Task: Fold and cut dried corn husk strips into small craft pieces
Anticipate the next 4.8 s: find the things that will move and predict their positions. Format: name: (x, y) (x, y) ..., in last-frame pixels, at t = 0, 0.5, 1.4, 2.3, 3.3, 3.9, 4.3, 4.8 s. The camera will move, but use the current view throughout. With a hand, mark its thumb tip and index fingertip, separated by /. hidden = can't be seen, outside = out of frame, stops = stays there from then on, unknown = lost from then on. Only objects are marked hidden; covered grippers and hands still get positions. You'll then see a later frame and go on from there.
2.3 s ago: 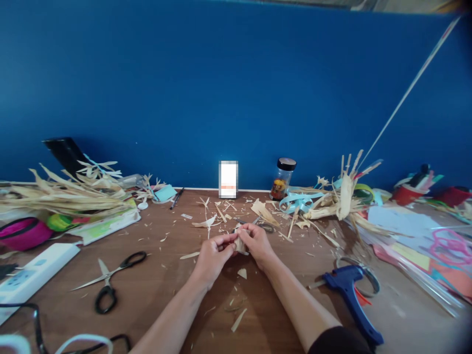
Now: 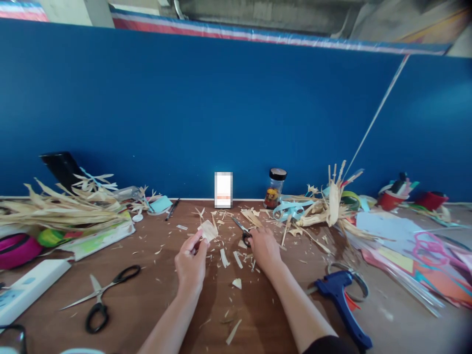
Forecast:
small black-handled scissors: (244, 232) (244, 234) (236, 249) (220, 267) (220, 263) (221, 264) (234, 245) (238, 236)
wide pale corn husk piece: (208, 231) (209, 232) (202, 230) (206, 229) (207, 229) (207, 230) (211, 234) (233, 249)
left hand: (206, 240)/(201, 230) (207, 240)/(202, 230) (201, 237)/(196, 230) (203, 236)/(198, 228) (205, 237)/(201, 228) (206, 238)/(202, 230) (211, 239)/(193, 227) (230, 254)/(219, 231)
right hand: (250, 239)/(251, 235) (251, 241)/(249, 234) (229, 248)/(230, 242) (212, 270)/(209, 263) (214, 271)/(211, 263) (214, 270)/(212, 264) (225, 247)/(227, 236) (228, 247)/(234, 229)

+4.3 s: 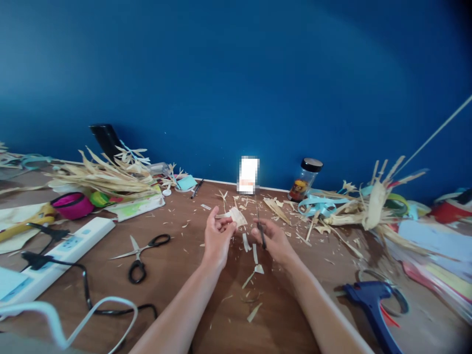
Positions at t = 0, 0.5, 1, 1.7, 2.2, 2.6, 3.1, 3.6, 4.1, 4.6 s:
small black-handled scissors: (261, 232) (266, 224) (267, 224) (270, 223) (266, 222) (254, 239) (247, 246) stops
wide pale corn husk piece: (236, 217) (258, 235) (259, 236) (261, 236) (256, 233) (226, 210) (234, 213) stops
left hand: (237, 222)/(219, 208) (255, 240)/(243, 215) (256, 242)/(248, 218) (259, 239)/(250, 224) (254, 236)/(245, 220) (225, 215)/(215, 207) (232, 219)/(220, 210) stops
right hand: (251, 232)/(252, 221) (255, 233)/(260, 216) (256, 231)/(263, 219) (259, 229)/(266, 220) (257, 227)/(261, 220) (245, 239)/(245, 236) (240, 249)/(236, 247) stops

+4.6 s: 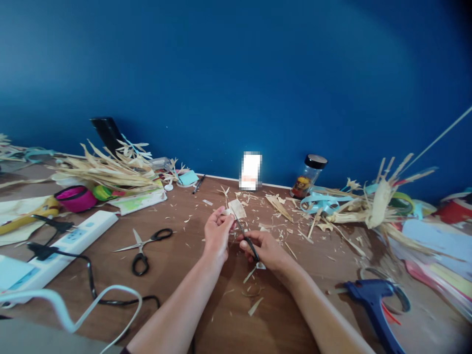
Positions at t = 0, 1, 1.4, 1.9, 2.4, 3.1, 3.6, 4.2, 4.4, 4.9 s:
small black-handled scissors: (247, 240) (248, 238) (248, 238) (250, 245) (272, 235) (293, 234) stops
wide pale corn husk piece: (237, 209) (237, 209) (236, 209) (234, 208) (237, 210) (251, 218) (276, 208) (279, 218) stops
small corn husk strip: hidden hidden hidden hidden hidden hidden (234, 210) (251, 222) (254, 223) (259, 223)
left hand: (235, 215)/(225, 206) (235, 214)/(225, 207) (234, 215)/(225, 207) (232, 214)/(222, 206) (234, 216)/(225, 208) (247, 222)/(237, 210) (243, 220)/(233, 208) (255, 227)/(251, 217) (257, 230)/(253, 218) (261, 224)/(261, 222)
right hand: (241, 244)/(237, 241) (240, 242)/(237, 241) (240, 242)/(237, 241) (242, 247)/(242, 238) (273, 234)/(276, 226) (259, 224)/(258, 225) (279, 215)/(275, 226) (266, 221)/(261, 219) (256, 225)/(253, 227) (258, 226)/(254, 229)

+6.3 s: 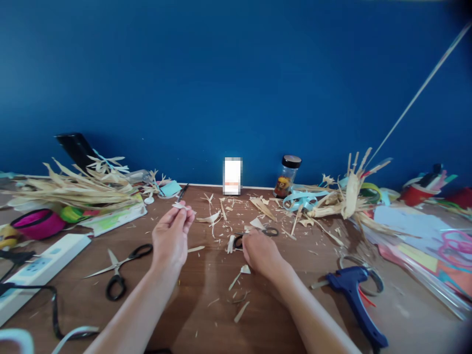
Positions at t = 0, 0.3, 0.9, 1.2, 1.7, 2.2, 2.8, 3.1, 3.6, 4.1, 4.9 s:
small black-handled scissors: (254, 236) (254, 236) (254, 236) (254, 236) (254, 236) (269, 225) stops
small corn husk strip: (178, 206) (219, 221) (229, 231) (230, 232) (224, 232) (218, 230) (218, 230) (218, 230) (222, 232) stops
small corn husk strip: (231, 244) (231, 244) (231, 244) (231, 244) (231, 244) (231, 244) (233, 242) (231, 242) (231, 228) (227, 232) (225, 236)
left hand: (190, 210)/(187, 206) (224, 224)/(224, 223) (231, 235)/(231, 233) (232, 234)/(233, 233) (227, 231)/(227, 232) (221, 228)/(221, 229) (222, 229)/(222, 231) (222, 229)/(222, 230) (225, 231)/(223, 229) (230, 234)/(230, 232) (225, 231)/(223, 231)
right hand: (247, 245)/(245, 245) (249, 246)/(244, 242) (231, 237)/(236, 236) (232, 238)/(236, 237) (236, 235)/(235, 234) (247, 237)/(242, 236) (241, 236)/(241, 237) (241, 239)/(240, 242) (237, 232)/(234, 236) (233, 238)/(233, 242) (236, 235)/(235, 238)

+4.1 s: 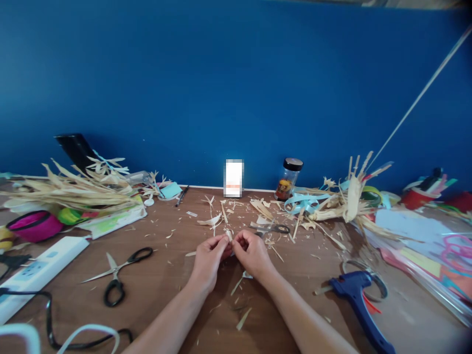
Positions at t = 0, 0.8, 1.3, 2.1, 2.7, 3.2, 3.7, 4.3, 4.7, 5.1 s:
small corn husk strip: (229, 236) (225, 238) (218, 232) (229, 235) stops
small corn husk strip: (229, 236) (227, 240) (219, 233) (229, 235) (231, 236) (230, 236) (230, 236) hidden hidden hidden
small corn husk strip: (235, 252) (235, 252) (235, 252) (231, 236) (233, 237) (231, 237) (231, 236) hidden hidden hidden
left hand: (232, 237)/(231, 236) (227, 234)/(225, 234) (221, 233)/(220, 233) (232, 238)/(231, 238) stops
right hand: (235, 242)/(235, 246) (238, 239)/(237, 242) (242, 245)/(242, 246) (236, 239)/(232, 237) (237, 240)/(236, 242) (234, 240)/(234, 242) (234, 240)/(235, 243) (235, 241)/(229, 230) (235, 243)/(228, 226) (233, 241)/(227, 234)

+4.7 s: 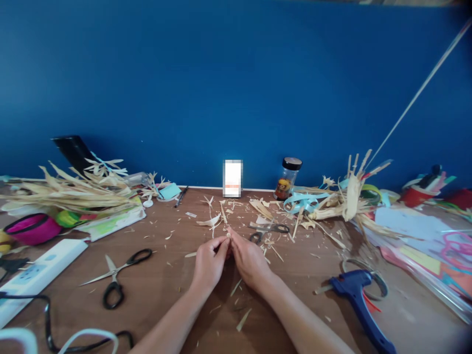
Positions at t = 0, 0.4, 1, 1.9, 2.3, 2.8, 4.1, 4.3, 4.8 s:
left hand: (230, 240)/(234, 237) (228, 238)/(231, 238) (227, 236)/(227, 235) (226, 235)/(225, 233) (227, 235)/(225, 235) (229, 237)/(227, 228) (233, 241)/(232, 233) (235, 242)/(235, 235) (229, 237)/(227, 234)
right hand: (234, 243)/(227, 226) (233, 241)/(226, 235) (234, 241)/(232, 241) (232, 243)/(233, 238) (232, 243)/(233, 240) (235, 238)/(232, 237) (238, 238)/(235, 236) (238, 239)/(234, 231) (236, 238)/(232, 237)

